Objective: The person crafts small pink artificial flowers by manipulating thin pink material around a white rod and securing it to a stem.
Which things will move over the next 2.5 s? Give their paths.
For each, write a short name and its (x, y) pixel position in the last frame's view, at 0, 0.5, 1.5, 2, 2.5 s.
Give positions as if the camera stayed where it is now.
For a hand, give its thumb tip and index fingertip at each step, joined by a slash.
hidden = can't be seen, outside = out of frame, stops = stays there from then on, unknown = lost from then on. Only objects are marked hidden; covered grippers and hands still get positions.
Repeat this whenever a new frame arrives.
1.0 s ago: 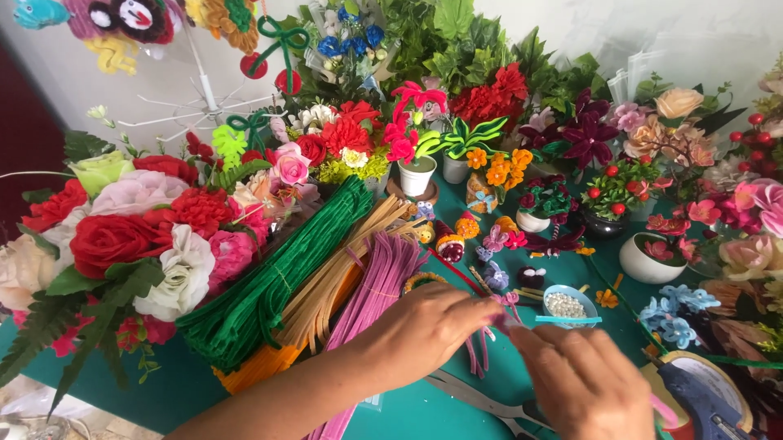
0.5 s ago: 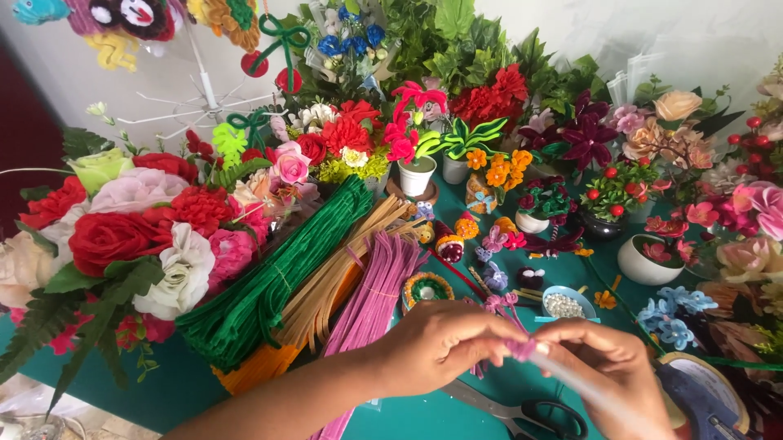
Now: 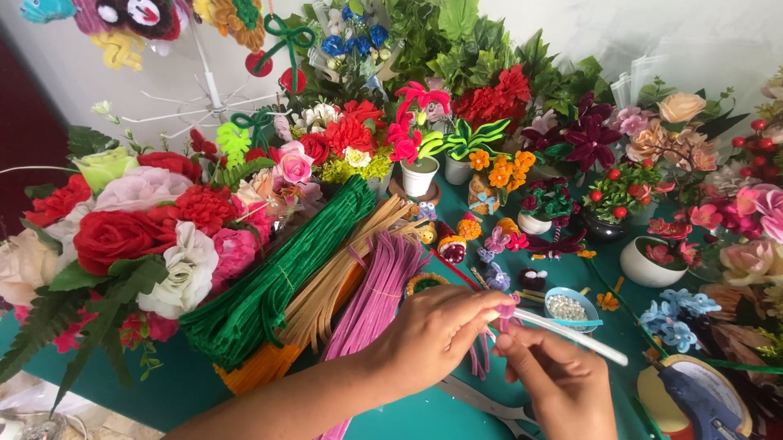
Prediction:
white translucent rod: (565, 332) (555, 397) (594, 295) (588, 287) (581, 287)
pink pipe cleaner: (505, 314) (509, 352) (506, 307) stops
left hand: (492, 316)/(512, 300) (492, 347)/(509, 341) (494, 311)/(509, 301) (496, 316)/(499, 311) (500, 319)/(501, 318)
right hand: (502, 344)/(499, 335) (535, 366)/(520, 357) (498, 338)/(502, 318) (504, 336)/(511, 318) (506, 334)/(511, 322)

